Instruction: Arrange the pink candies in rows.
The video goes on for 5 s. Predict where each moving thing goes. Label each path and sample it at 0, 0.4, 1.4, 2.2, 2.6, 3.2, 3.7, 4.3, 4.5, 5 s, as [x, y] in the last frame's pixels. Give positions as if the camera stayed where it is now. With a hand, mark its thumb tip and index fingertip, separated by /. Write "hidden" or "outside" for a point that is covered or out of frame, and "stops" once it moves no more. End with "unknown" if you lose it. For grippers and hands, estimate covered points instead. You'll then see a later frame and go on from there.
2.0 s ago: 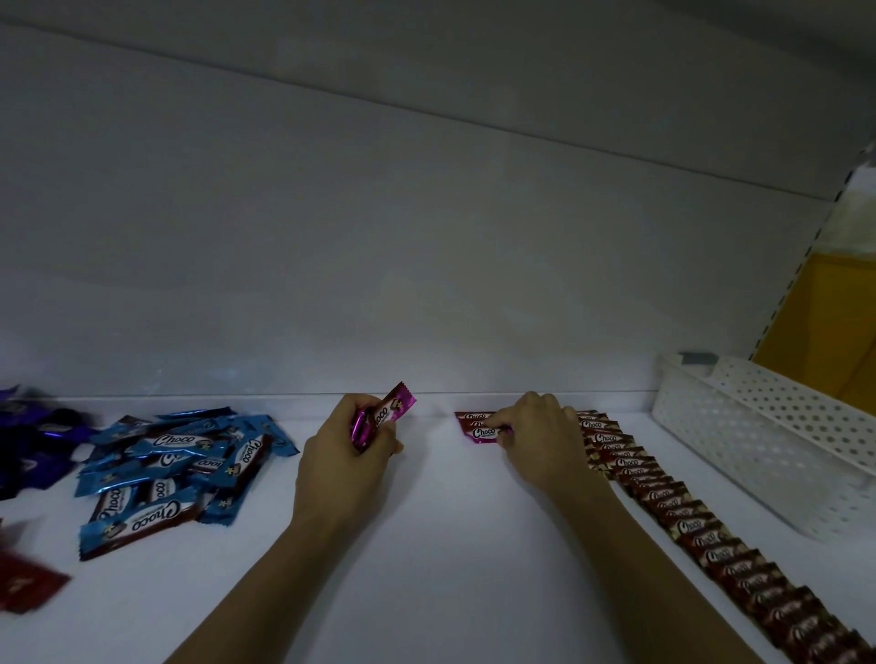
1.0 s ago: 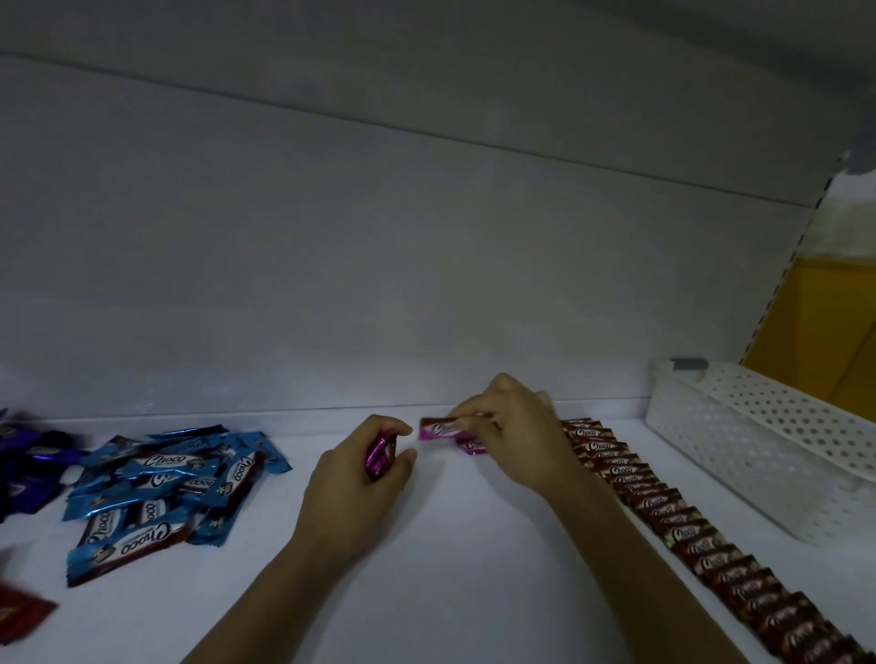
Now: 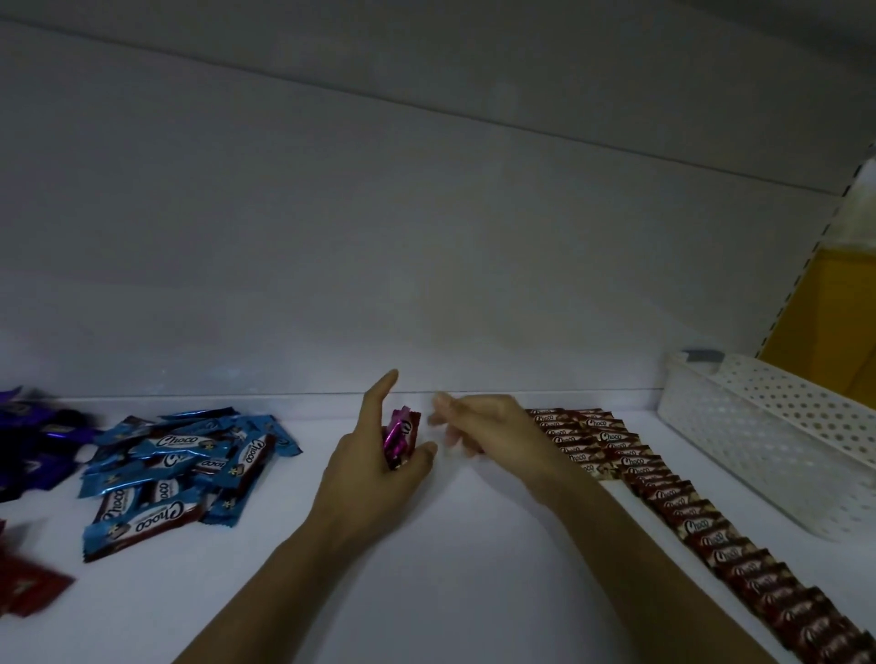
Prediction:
bunch of pink candies: [400, 438] [389, 438] [386, 440] [355, 426] [373, 430] [388, 426] [386, 432] [381, 419] stops
pink Choco candy: hidden [438, 417] [501, 451] [508, 451] [508, 451] hidden hidden hidden hidden hidden
pink Choco candy: hidden hidden hidden hidden [403, 456] [446, 401] [440, 424] [509, 464] stops
left hand: [430, 440]/[398, 365] [419, 431]/[427, 444] [417, 425]/[420, 423] [358, 388]/[375, 390] [403, 405]/[416, 412] [439, 414]/[423, 410] [424, 427]/[429, 424] [386, 419]/[388, 397] [391, 415]/[399, 404] [417, 419]/[425, 415]
right hand: [428, 404]/[428, 427] [443, 407]/[445, 418] [499, 429]/[494, 430] [356, 462]/[360, 429] [404, 431]/[390, 426] [449, 398]/[432, 395] [441, 414]/[430, 405] [509, 448]/[507, 443] [513, 444]/[510, 441] [514, 440]/[515, 441]

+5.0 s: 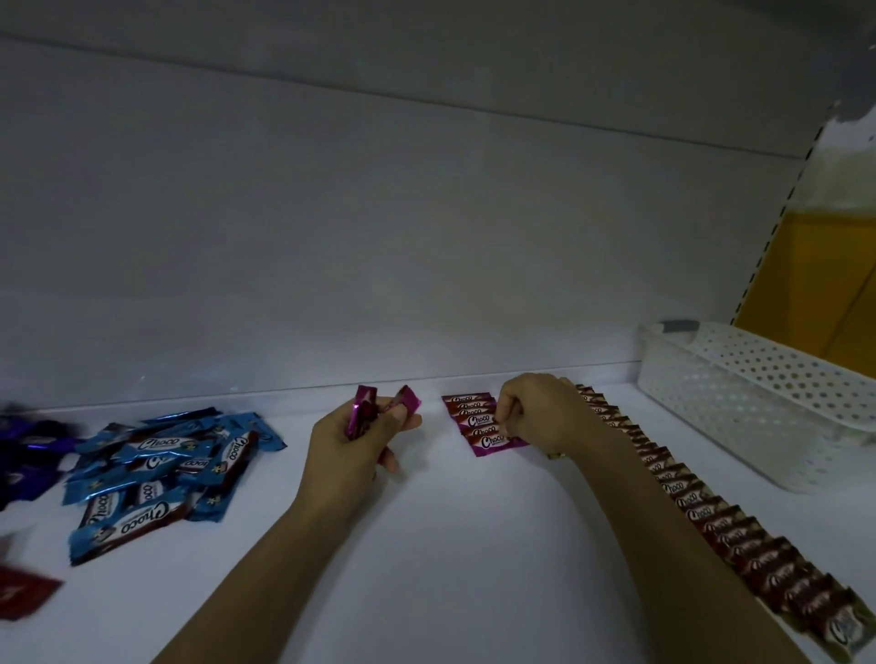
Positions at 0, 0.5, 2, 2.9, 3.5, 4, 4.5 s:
pink Choco candy: [400, 405] [414, 398] [500, 452] stops
pink Choco candy: hidden hidden hidden hidden [418, 396] [437, 422] [515, 470]
pink Choco candy: hidden hidden hidden hidden [373, 413] [385, 419] [391, 429]
left hand: [395, 405]/[402, 402] [381, 387]/[405, 395] [388, 398]/[407, 396] [399, 400]/[400, 391] [393, 402]/[411, 411] [414, 409]/[424, 418] [411, 406]/[412, 434]
right hand: [495, 420]/[496, 421] [439, 388]/[442, 393] [482, 451]/[478, 443] [429, 402]/[431, 402] [442, 361]/[429, 383] [422, 403]/[412, 382] [502, 449]/[498, 448]

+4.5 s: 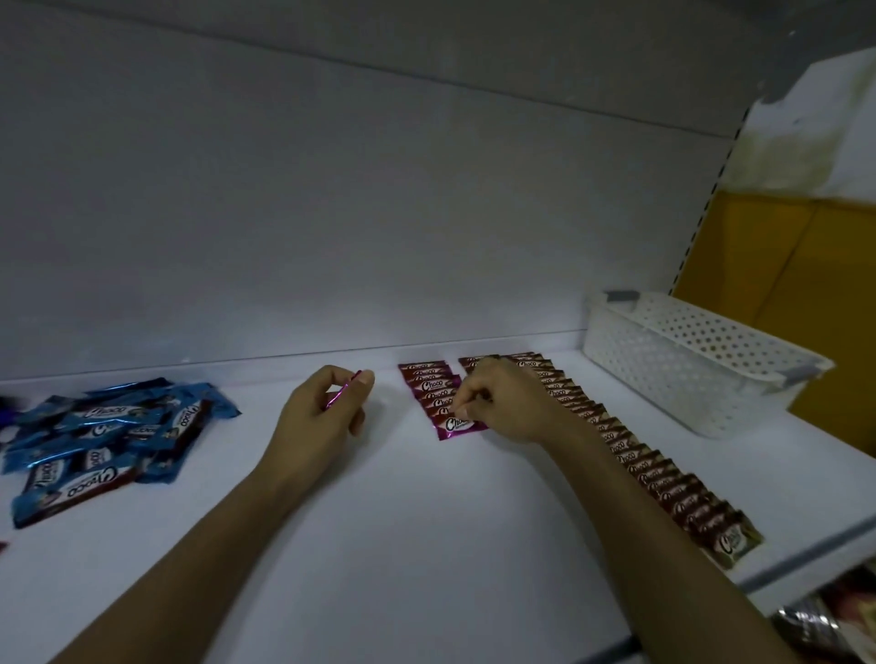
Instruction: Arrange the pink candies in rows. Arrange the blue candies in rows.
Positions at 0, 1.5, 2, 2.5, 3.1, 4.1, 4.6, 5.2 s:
pink Choco candy: [342, 390] [476, 360] [467, 432] [461, 428] hidden [464, 427] stops
bunch of blue candies: [99, 441] [99, 441] [99, 441] [99, 441] [99, 441] [121, 420] [102, 382] [79, 392]
left hand: [361, 368]/[363, 395] [391, 397]/[406, 392] [384, 399]/[390, 387] [386, 400]/[391, 389] [366, 420]/[350, 355] [200, 417]/[193, 379] [84, 361]/[96, 328] [94, 363]/[112, 369]
right hand: [451, 408]/[448, 407] [470, 361]/[467, 346] [458, 410]/[450, 404] [455, 409]/[458, 409] [413, 400]/[411, 349] [218, 410]/[221, 386] [232, 409]/[223, 394] [120, 467]/[118, 461]

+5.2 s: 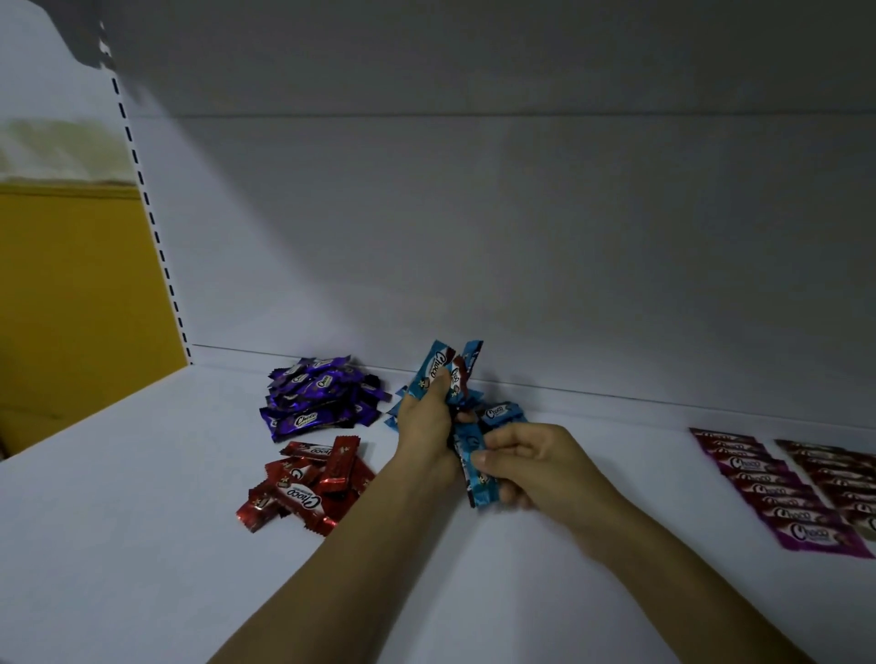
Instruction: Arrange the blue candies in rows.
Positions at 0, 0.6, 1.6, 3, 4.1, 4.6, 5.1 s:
bunch of blue candies: [452, 390] [524, 417] [530, 434] [554, 445] stops
blue Choco candy: hidden hidden [621, 471] hidden [642, 424] stops
blue Choco candy: hidden hidden hidden [575, 425] [632, 451] [641, 437] [637, 438]
left hand: [452, 370]/[461, 377] [514, 402]/[534, 388] [526, 402]/[532, 396] [555, 412]/[569, 402] [545, 407]/[557, 400] stops
right hand: [471, 457]/[471, 452] [541, 419]/[534, 420] [646, 459]/[636, 444] [592, 421]/[576, 406] [651, 439]/[636, 435] [660, 429]/[651, 413] [661, 422]/[649, 412]

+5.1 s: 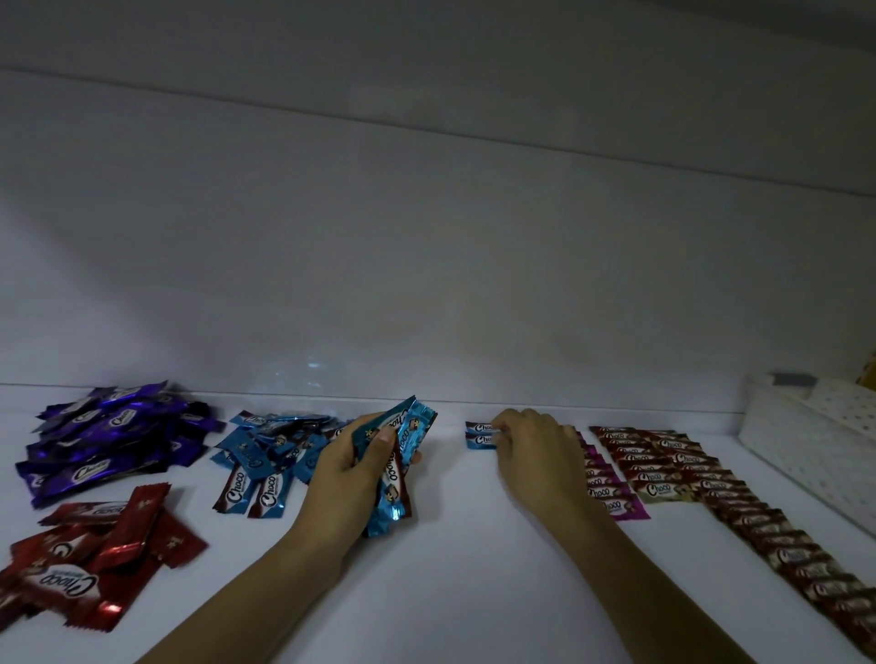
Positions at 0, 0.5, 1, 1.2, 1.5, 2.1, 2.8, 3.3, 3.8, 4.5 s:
blue Choco candy: [415, 429] [418, 433] [420, 431] [422, 432] [420, 432] [425, 436] [485, 434] [459, 471] [505, 408] [487, 444]
left hand: [388, 424]/[399, 412] [392, 426]/[407, 416] [392, 426]/[408, 416] [392, 426]/[406, 415] [391, 424]/[406, 416] [393, 431]/[414, 423] [387, 428]/[404, 420] stops
right hand: [501, 424]/[492, 415] [504, 427]/[496, 428] [509, 422]/[497, 420] [511, 421]/[494, 419] [510, 423]/[494, 417] [418, 435]/[418, 440] [468, 423]/[477, 417] [460, 479]/[461, 467] [505, 406]/[502, 407] [497, 425]/[492, 418]

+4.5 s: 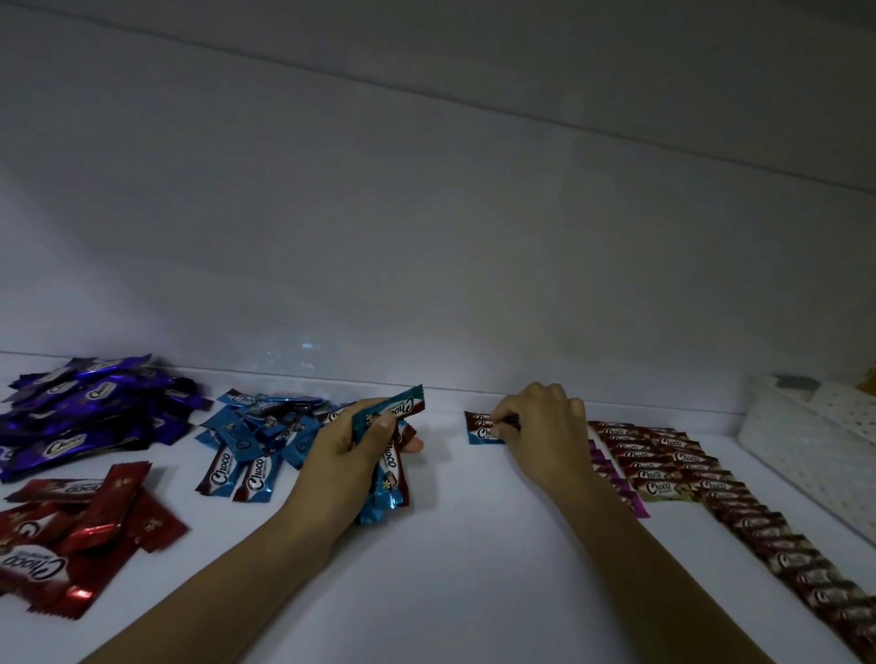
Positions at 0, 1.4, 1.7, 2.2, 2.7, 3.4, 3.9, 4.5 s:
blue Choco candy: [393, 409] [493, 449] [487, 448] [493, 448] [492, 447] [495, 439] stops
blue Choco candy: hidden hidden hidden hidden hidden hidden [414, 429] [429, 397]
left hand: [385, 407]/[402, 400] [388, 418]/[413, 417] [387, 418]/[411, 417] [388, 418]/[412, 417] [388, 416]/[412, 416] [398, 412]/[413, 401] [424, 440]/[412, 397] [408, 431]/[420, 444]
right hand: [496, 414]/[491, 407] [490, 425]/[486, 430] [485, 424]/[477, 426] [491, 433]/[492, 428] [493, 428]/[493, 413] [460, 393]/[463, 399] [426, 419]/[420, 425] [424, 402]/[419, 399]

